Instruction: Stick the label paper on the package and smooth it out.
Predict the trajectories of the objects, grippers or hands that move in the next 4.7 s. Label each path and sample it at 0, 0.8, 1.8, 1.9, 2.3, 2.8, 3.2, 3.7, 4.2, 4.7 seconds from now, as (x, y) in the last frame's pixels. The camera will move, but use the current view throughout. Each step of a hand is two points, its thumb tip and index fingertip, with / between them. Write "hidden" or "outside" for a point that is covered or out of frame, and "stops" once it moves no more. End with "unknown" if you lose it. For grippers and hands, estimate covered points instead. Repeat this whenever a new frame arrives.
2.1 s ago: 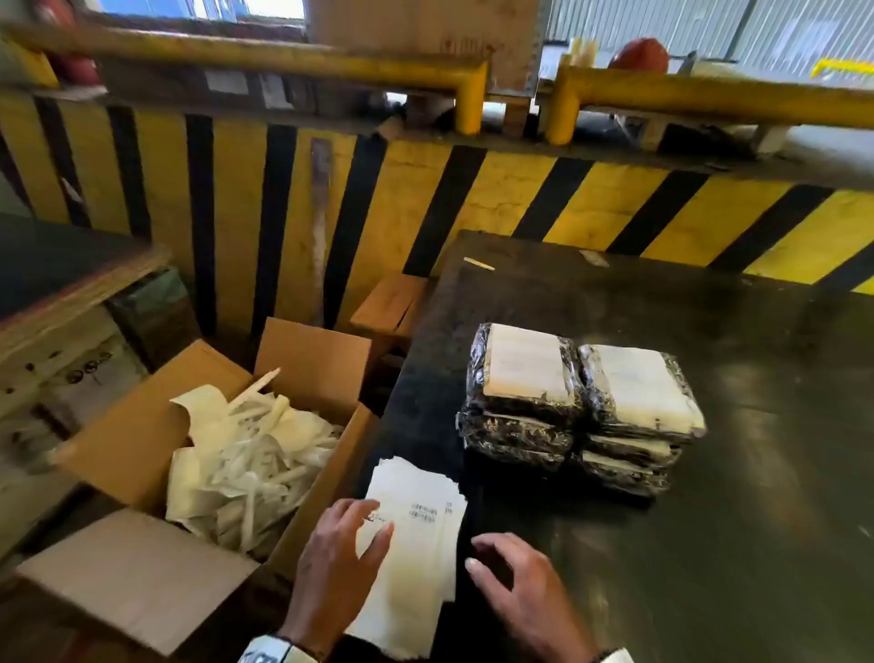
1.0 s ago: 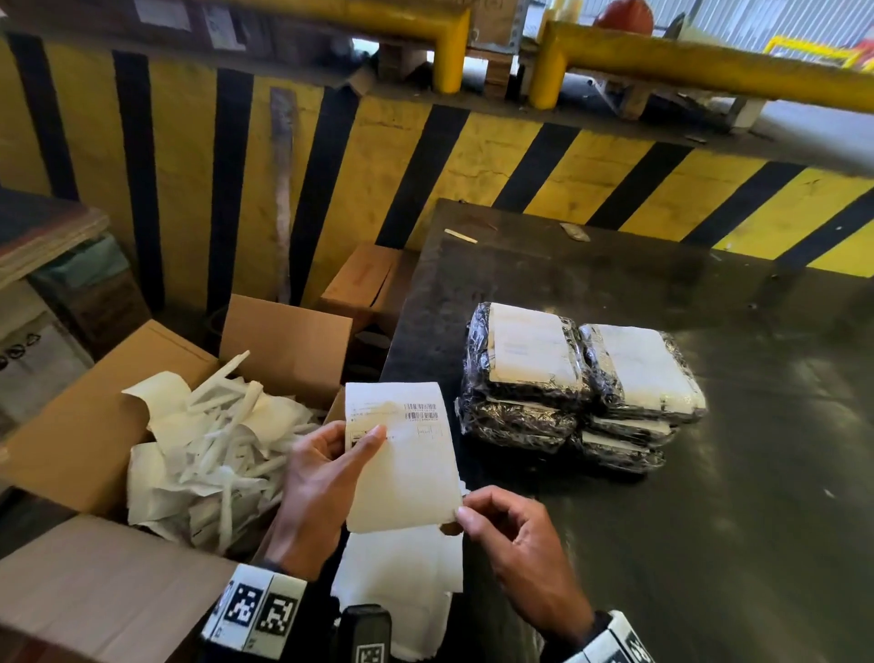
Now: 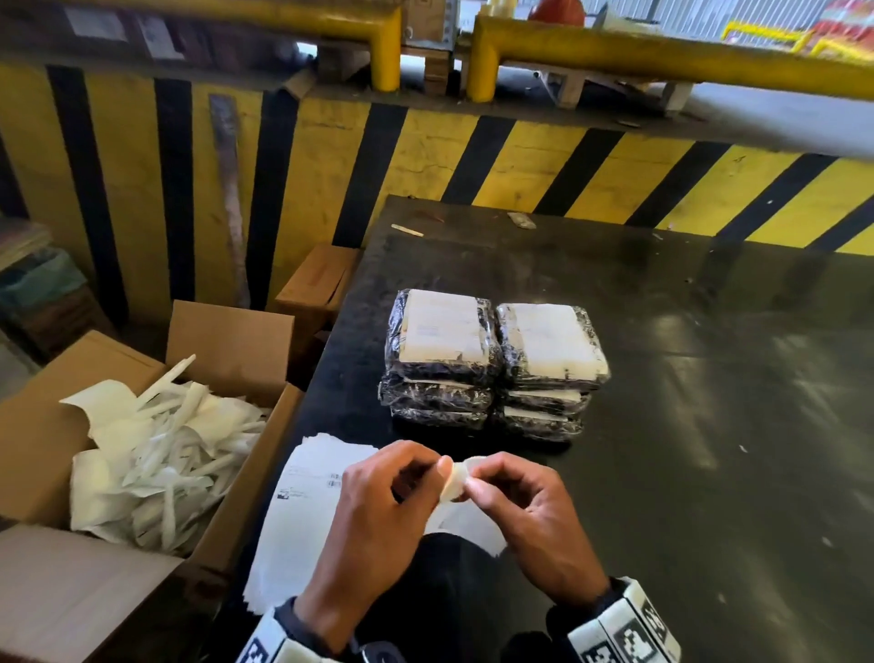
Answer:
white barcode shipping label: (462, 513) (291, 476) (397, 437) (406, 452) (426, 426) (523, 413) (568, 326) (559, 334) stops
glossy label backing sheet: (457, 481) (567, 434) (364, 544) (364, 544) (364, 544) hidden hidden hidden hidden hidden
left hand: (450, 463)/(451, 476) (191, 516)/(209, 516) (359, 452)/(365, 455) (393, 475)/(399, 473) (386, 424)/(393, 417) (492, 396)/(489, 400) (532, 312)/(526, 326) (526, 321)/(526, 341) (519, 328)/(520, 344) (553, 347)/(537, 336)
right hand: (467, 483)/(458, 492) (594, 421)/(592, 430) (431, 425)/(427, 461) (411, 427)/(416, 444) (464, 429)/(466, 427) (556, 408)/(555, 407) (594, 320)/(595, 323) (580, 331)/(581, 333) (576, 335)/(587, 320) (577, 341)/(580, 328)

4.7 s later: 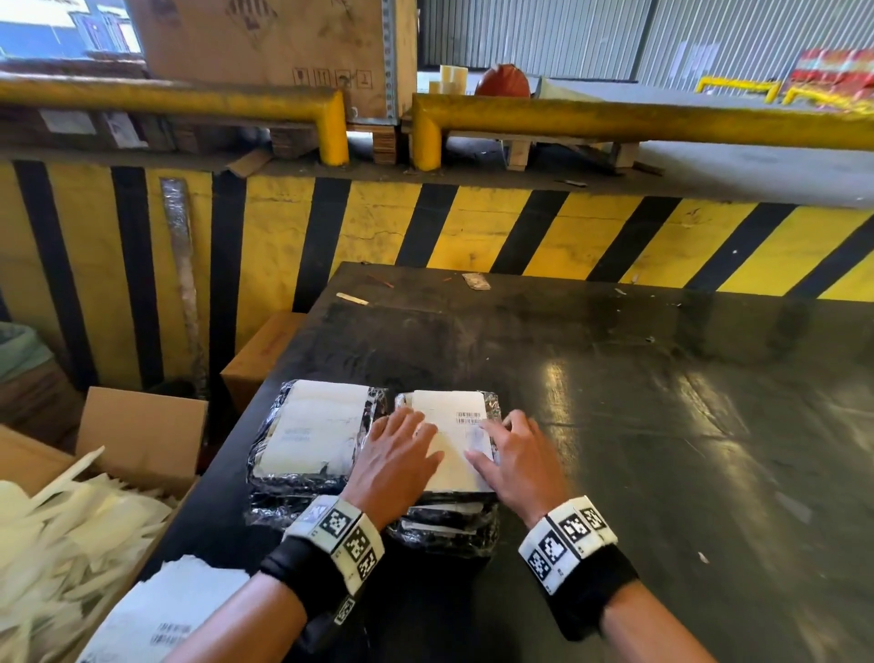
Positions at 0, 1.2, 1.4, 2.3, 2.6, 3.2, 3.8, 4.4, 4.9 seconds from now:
left hand: (440, 449)/(430, 433) (423, 489)/(409, 452) (421, 487)/(408, 454) (424, 492)/(410, 455) (424, 492)/(410, 456) (421, 489)/(408, 455) (422, 487)/(408, 454) (424, 489)/(411, 449) (426, 524)/(460, 468)
right hand: (469, 442)/(480, 421) (464, 464)/(449, 422) (451, 425)/(452, 392) (430, 460)/(413, 428) (414, 418)/(403, 393) (444, 452)/(440, 414) (443, 499)/(437, 444) (454, 555)/(460, 491) (494, 464)/(480, 436)

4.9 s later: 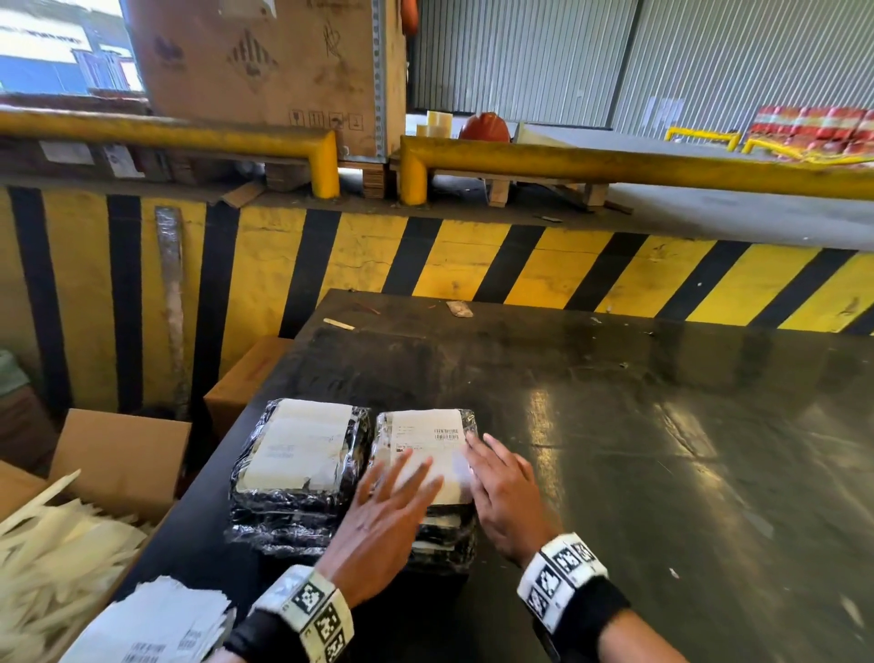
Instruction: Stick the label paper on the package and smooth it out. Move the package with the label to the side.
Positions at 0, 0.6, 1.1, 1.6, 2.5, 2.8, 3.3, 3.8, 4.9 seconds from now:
white barcode shipping label: (427, 455) (427, 455) (427, 455) (427, 455) (427, 455) (427, 455) (434, 469) (481, 559) outside
black plastic-wrapped package: (425, 463) (425, 463) (425, 463) (425, 463) (425, 463) (425, 463) (431, 474) (478, 561) outside
left hand: (405, 536)/(438, 481) (403, 521)/(418, 486) (398, 493)/(397, 494) (397, 485)/(397, 474) (435, 438)/(419, 405) (414, 477)/(392, 429) (420, 515)/(385, 482) (446, 617)/(435, 538) outside
right hand: (469, 476)/(458, 450) (452, 462)/(438, 434) (453, 463)/(439, 434) (452, 464)/(438, 434) (451, 460)/(438, 433) (451, 461)/(442, 434) (456, 479)/(474, 442) (513, 587)/(534, 538) outside

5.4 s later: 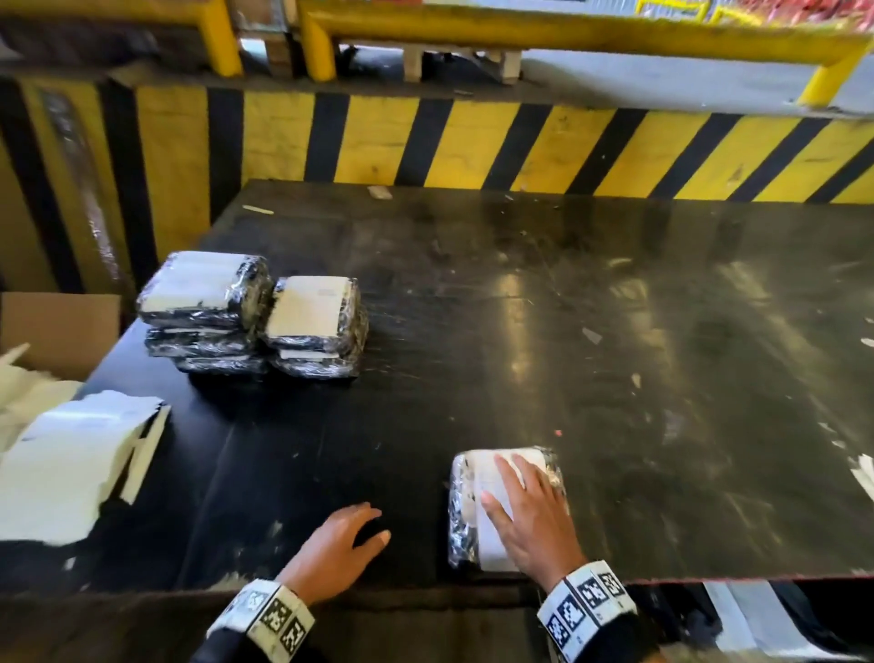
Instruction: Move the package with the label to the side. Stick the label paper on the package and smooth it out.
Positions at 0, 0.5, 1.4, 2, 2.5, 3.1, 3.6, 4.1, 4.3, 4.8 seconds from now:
white barcode shipping label: (66, 465) (66, 465) (117, 453) (82, 385) (87, 390) (104, 428) (84, 401) (70, 383) (93, 399) (86, 400)
glossy label backing sheet: hidden hidden hidden hidden hidden (18, 414) (63, 379) (146, 402) (139, 456) (139, 485)
left hand: (389, 531)/(383, 500) (106, 451)/(110, 436) (9, 431)/outside outside outside outside outside outside outside outside
right hand: (483, 494)/(492, 451) (165, 429)/(197, 392) (68, 440)/(116, 419) (23, 390)/(26, 399) (5, 392)/(15, 399) outside (73, 359)/(102, 376) (146, 379)/(137, 392) (147, 440)/(133, 445) (139, 460)/(153, 460)

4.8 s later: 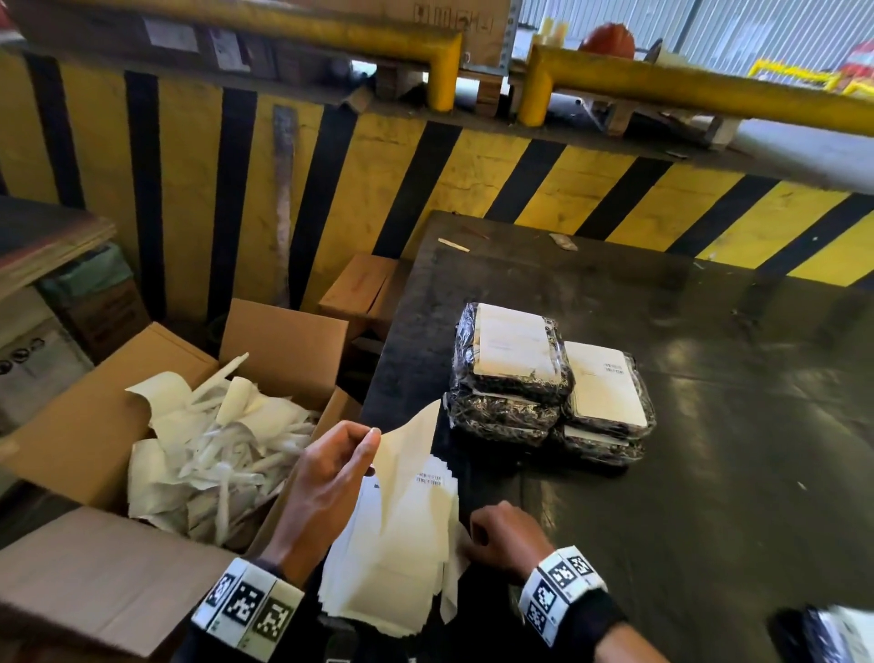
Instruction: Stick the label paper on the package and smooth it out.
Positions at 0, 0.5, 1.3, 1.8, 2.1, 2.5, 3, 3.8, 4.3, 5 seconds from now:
white barcode shipping label: (403, 458) (497, 499) (639, 473) (631, 414) (643, 429) (619, 389) (614, 402) stops
glossy label backing sheet: (452, 567) (466, 511) stops
left hand: (380, 435)/(383, 448) (510, 474)/(509, 479) (631, 458)/(624, 473) (619, 403)/(611, 410) (624, 423)/(620, 432) (601, 378)/(599, 392) (594, 391)/(598, 401) (600, 392)/(585, 398) (646, 433)/(613, 393) (630, 435)/(612, 397)
right hand: (460, 541)/(480, 546) (533, 438)/(531, 481) (684, 470)/(683, 480) (668, 411)/(662, 420) (684, 423)/(678, 434) (656, 385)/(656, 397) (648, 392)/(650, 403) (649, 398)/(663, 408) (660, 446)/(641, 445) (650, 423)/(627, 391)

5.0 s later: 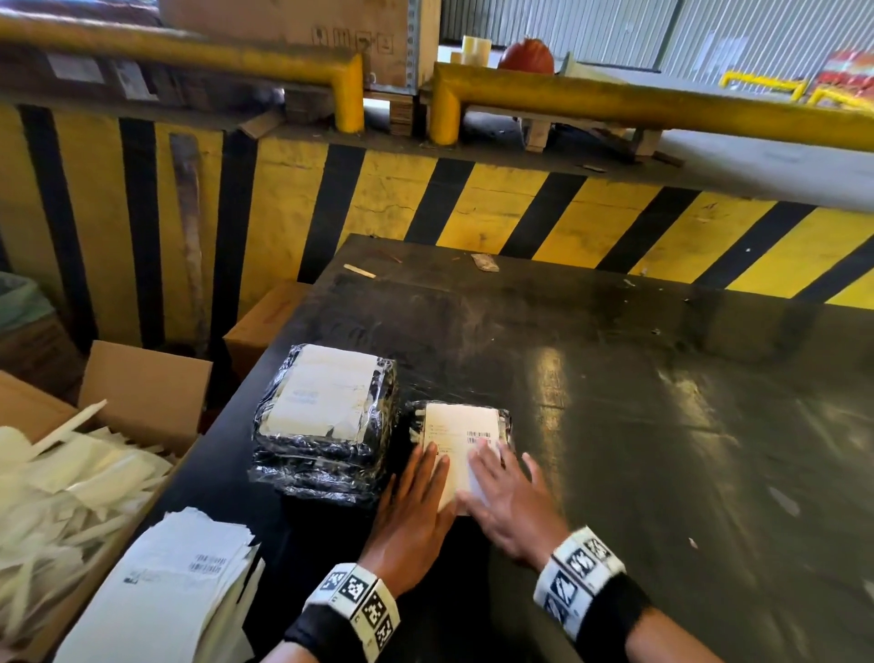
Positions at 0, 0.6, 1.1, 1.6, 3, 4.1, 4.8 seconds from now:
left hand: (457, 501)/(447, 452) (432, 503)/(435, 462) (431, 502)/(435, 463) (431, 504)/(436, 461) (429, 506)/(434, 464) (438, 508)/(442, 468) (431, 535)/(434, 499)
right hand: (461, 490)/(469, 443) (449, 445)/(459, 413) (442, 439)/(451, 409) (445, 482)/(435, 436) (480, 486)/(485, 441) (516, 513)/(503, 501) (489, 481)/(483, 446)

